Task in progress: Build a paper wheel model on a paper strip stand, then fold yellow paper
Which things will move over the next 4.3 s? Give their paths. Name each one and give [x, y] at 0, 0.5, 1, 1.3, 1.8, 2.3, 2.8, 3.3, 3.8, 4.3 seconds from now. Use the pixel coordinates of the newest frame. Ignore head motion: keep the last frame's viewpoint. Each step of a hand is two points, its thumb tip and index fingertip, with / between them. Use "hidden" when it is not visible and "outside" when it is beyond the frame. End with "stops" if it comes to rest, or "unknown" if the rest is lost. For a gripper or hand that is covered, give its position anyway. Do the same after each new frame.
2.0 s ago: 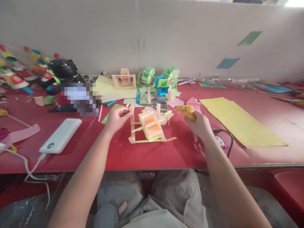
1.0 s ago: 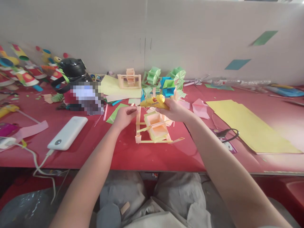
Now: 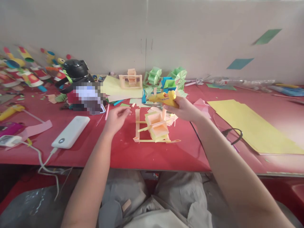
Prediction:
yellow hot glue gun: [163, 103] [173, 104] [157, 130] [153, 133] [153, 133] [156, 133] [198, 109] [195, 115] stops
peach paper strip stand: [153, 141] [152, 140] [142, 127] [143, 126] [143, 126] [142, 127] [155, 139] stops
left hand: [131, 111]/[131, 110] [133, 145]/[137, 144] [136, 147]/[139, 147] [136, 146]/[138, 148] [135, 146]/[138, 147] [136, 146]/[138, 147] [135, 146]/[138, 146] [136, 146]/[139, 147] [138, 141]/[139, 142] [137, 147]/[134, 109]

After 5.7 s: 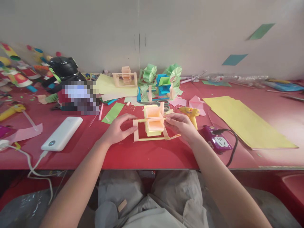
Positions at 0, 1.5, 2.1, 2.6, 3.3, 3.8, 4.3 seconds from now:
peach and yellow paper wheel on an axle: [154, 120] [153, 120] [149, 120] [148, 120] [146, 120] stops
peach paper strip stand: [151, 139] [149, 139] [146, 138] [145, 138] stops
left hand: [137, 127]/[137, 120] [137, 122]/[135, 121] [134, 120]/[132, 121] [132, 119]/[131, 120] [130, 118]/[129, 119] [129, 117]/[128, 118] [130, 118]/[128, 114]
right hand: [166, 119]/[165, 117] [166, 118]/[165, 117] [164, 120]/[162, 120] [166, 111]/[165, 101] [160, 126]/[159, 117] [159, 123]/[157, 116] [159, 122]/[159, 116]

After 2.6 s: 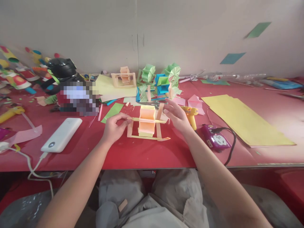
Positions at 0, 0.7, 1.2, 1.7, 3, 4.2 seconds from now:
peach and yellow paper wheel on an axle: [147, 120] [145, 120] [143, 119] [144, 119] [152, 121] [142, 117]
left hand: [131, 119]/[131, 120] [130, 118]/[129, 119] [129, 118]/[127, 118] [129, 119]/[127, 114] [152, 116]/[155, 119] [117, 101]/[121, 96]
right hand: [165, 111]/[164, 101] [159, 126]/[159, 117] [158, 122]/[156, 116] [158, 122]/[158, 115] [158, 123]/[156, 112] [158, 120]/[158, 117]

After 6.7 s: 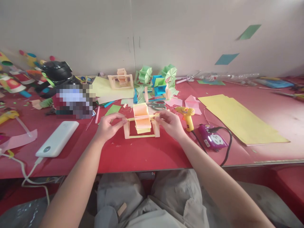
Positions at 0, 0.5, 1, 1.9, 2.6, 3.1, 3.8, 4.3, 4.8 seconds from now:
yellow hot glue gun: [187, 113] [187, 113] [187, 113] [183, 112] [172, 128] [170, 128] [173, 127] [186, 120] [178, 121]
peach and yellow paper wheel on an axle: [142, 118] [143, 119] [146, 126] stops
left hand: [127, 120]/[126, 120] [142, 111]/[144, 109] [152, 115]/[156, 114] [148, 114]/[154, 115] stops
right hand: [155, 118]/[156, 115] [156, 118]/[156, 114] [157, 118]/[155, 113] [181, 120]/[184, 120] [173, 132]/[177, 131] [170, 131]/[177, 130] [173, 131]/[180, 129] [179, 129]/[181, 127] [172, 132]/[176, 129]

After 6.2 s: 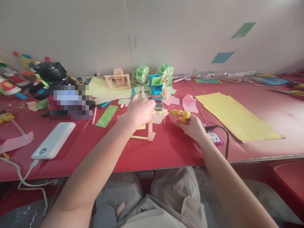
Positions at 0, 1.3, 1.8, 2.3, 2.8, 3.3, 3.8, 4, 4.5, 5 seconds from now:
peach and yellow paper wheel on an axle: [142, 127] [140, 126] [140, 126] [139, 125] [138, 125] [138, 113] [138, 114] stops
peach paper strip stand: [140, 137] [139, 133] [140, 131] stops
left hand: [144, 112]/[151, 113] [143, 111]/[149, 113] [143, 113]/[149, 115] [144, 112]/[149, 115] [147, 109]/[152, 108] [125, 115]/[124, 108] [125, 114]/[123, 115] [126, 114]/[124, 115] [125, 115]/[123, 115] [126, 117]/[127, 113]
right hand: [173, 120]/[179, 116] [152, 125]/[154, 128] [152, 122]/[155, 124] [152, 117]/[150, 113] [151, 116]/[150, 115] [152, 113]/[152, 114] [152, 114]/[151, 112] [152, 114]/[151, 114] stops

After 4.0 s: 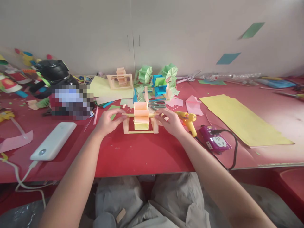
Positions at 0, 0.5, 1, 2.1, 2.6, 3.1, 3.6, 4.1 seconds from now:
left hand: [128, 116]/[126, 116] [127, 116]/[125, 117] [129, 118]/[129, 114] [130, 114]/[132, 116] stops

